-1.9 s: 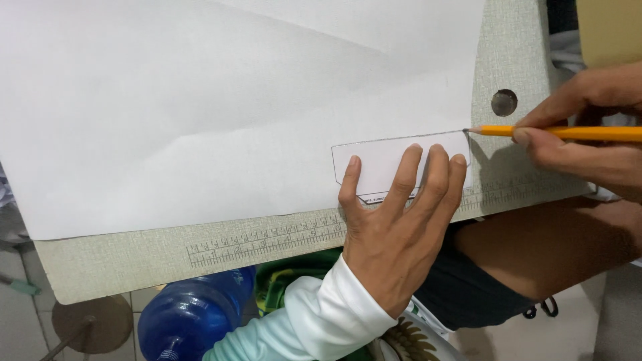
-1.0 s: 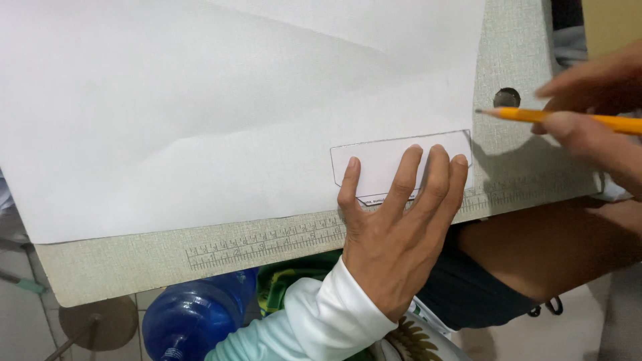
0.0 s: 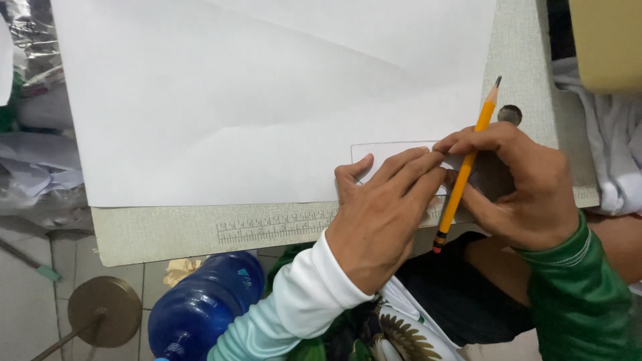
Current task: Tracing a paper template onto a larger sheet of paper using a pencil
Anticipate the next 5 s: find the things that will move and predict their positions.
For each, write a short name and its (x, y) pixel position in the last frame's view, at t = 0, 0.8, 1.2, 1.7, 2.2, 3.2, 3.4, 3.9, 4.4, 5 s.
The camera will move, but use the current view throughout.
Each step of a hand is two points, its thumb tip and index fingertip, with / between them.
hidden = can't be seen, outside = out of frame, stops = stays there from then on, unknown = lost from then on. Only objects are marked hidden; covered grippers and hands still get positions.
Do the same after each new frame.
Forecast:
yellow pencil: (468, 163) (468, 164) (460, 162) (424, 169) (421, 183) (261, 262) (252, 257) (276, 239) (290, 235) (296, 236)
left hand: (427, 215)/(439, 165) (394, 179)/(407, 174) (383, 177)/(398, 180) (377, 177)/(397, 147) (373, 182)/(423, 130) (311, 212)/(305, 196) (288, 195)/(284, 175) (316, 174)/(316, 163) (332, 175)/(330, 166) (337, 168)/(332, 158)
right hand: (454, 171)/(455, 145) (440, 181)/(456, 154) (431, 181)/(443, 149) (413, 178)/(408, 157) (423, 175)/(415, 150) (417, 172)/(365, 167) (416, 169)/(359, 162) (414, 169)/(353, 159) (419, 163)/(353, 157) (423, 163)/(354, 158)

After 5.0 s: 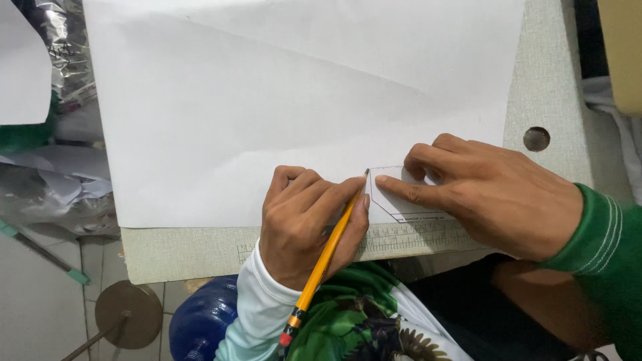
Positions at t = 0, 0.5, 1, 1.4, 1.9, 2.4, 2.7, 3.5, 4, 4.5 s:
yellow pencil: (325, 261) (332, 254) (346, 260) (353, 279) (352, 287) (313, 273) (314, 251) (317, 245) stops
left hand: (365, 193)/(361, 183) (367, 189)/(366, 182) (371, 197)/(372, 188) (375, 213)/(376, 204) (373, 221)/(376, 212) (383, 231)/(381, 228) (389, 226)/(385, 229) (389, 220)/(386, 224) (388, 223)/(385, 227) (387, 226)/(386, 229)
right hand: (451, 183)/(380, 179) (458, 178)/(382, 179) (459, 181)/(383, 178) (463, 181)/(382, 178) (463, 180)/(384, 178) (456, 184)/(382, 178) (454, 183)/(384, 178) (458, 190)/(409, 192) (441, 190)/(404, 209) (447, 187)/(402, 208)

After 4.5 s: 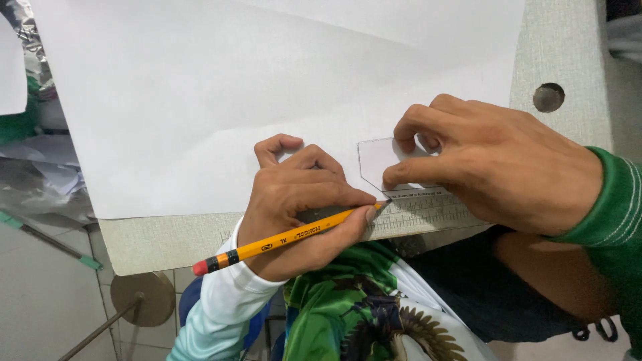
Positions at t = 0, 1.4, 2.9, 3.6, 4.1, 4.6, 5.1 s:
yellow pencil: (297, 235) (271, 214) (286, 233) (284, 221) (261, 209) hidden hidden
left hand: (373, 208)/(371, 212) (356, 187)/(346, 198) (369, 203)/(361, 214) (369, 196)/(359, 208) (344, 183)/(338, 189) (315, 314)/(323, 309) outside

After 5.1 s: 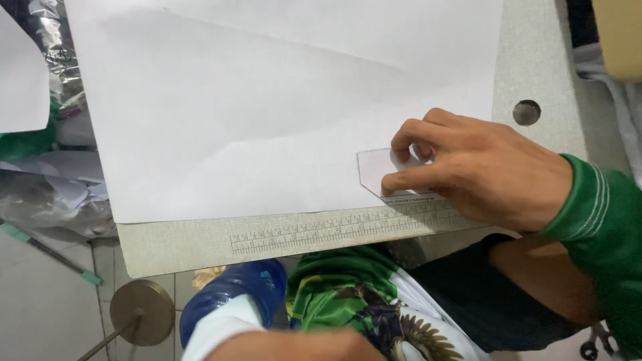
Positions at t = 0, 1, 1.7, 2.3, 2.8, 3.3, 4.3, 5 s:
yellow pencil: hidden (342, 58) (340, 71) (342, 79) (343, 77) (343, 83) (539, 106) (531, 126)
small paper template: (414, 173) (423, 104) (421, 112) (419, 114) (418, 108) (379, 101) (379, 101) (426, 112)
left hand: outside (399, 88)/outside (384, 114)/outside (378, 122)/(384, 9) (379, 120)/(386, 9) (371, 115)/(386, 13) (377, 126)/(392, 7) (383, 119)/(394, 103)
right hand: (434, 165)/(390, 188) (418, 92)/(477, 95) (470, 106)/(451, 83) (487, 95)/(455, 92) (469, 98)/(457, 71) (336, 89)/(306, 85) (492, 110)/(481, 68) (501, 124)/(469, 89)

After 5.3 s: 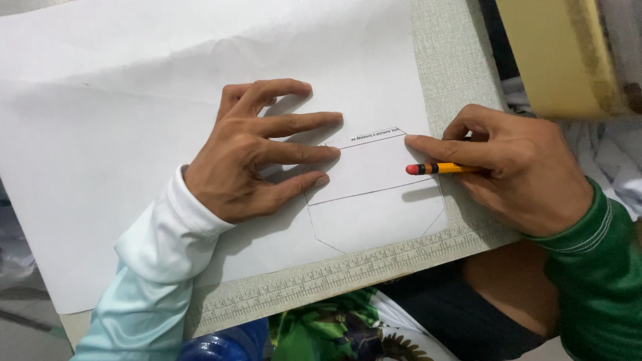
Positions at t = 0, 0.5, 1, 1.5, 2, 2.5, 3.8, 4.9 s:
small paper template: (370, 163) (371, 164) (372, 164) (372, 164) (372, 163) (373, 162) (368, 167) (384, 162)
left hand: (328, 178)/(337, 159) (328, 177)/(335, 159) (328, 176)/(335, 158) (329, 176)/(336, 159) (328, 176)/(336, 160) (327, 175)/(336, 159) (321, 197)/(335, 164) (352, 189)/(368, 187)

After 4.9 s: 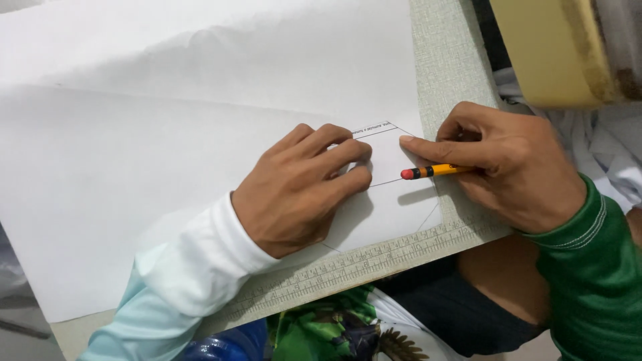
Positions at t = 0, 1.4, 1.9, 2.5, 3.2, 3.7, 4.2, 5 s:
yellow pencil: (463, 168) (558, 204) (619, 231) (520, 235) (494, 222) (493, 239) (495, 258) (580, 263)
left hand: (343, 183)/(359, 180) (356, 185)/(405, 167) (359, 190)/(404, 169) (360, 183)/(406, 164) (359, 186)/(402, 164) (360, 189)/(400, 165) stops
right hand: (439, 160)/(402, 142) (490, 186)/(476, 138) (533, 223)/(512, 182) (496, 207)/(503, 195) (478, 200)/(476, 179) (463, 232)/(463, 225) (470, 237)/(459, 215) (547, 261)/(536, 222)

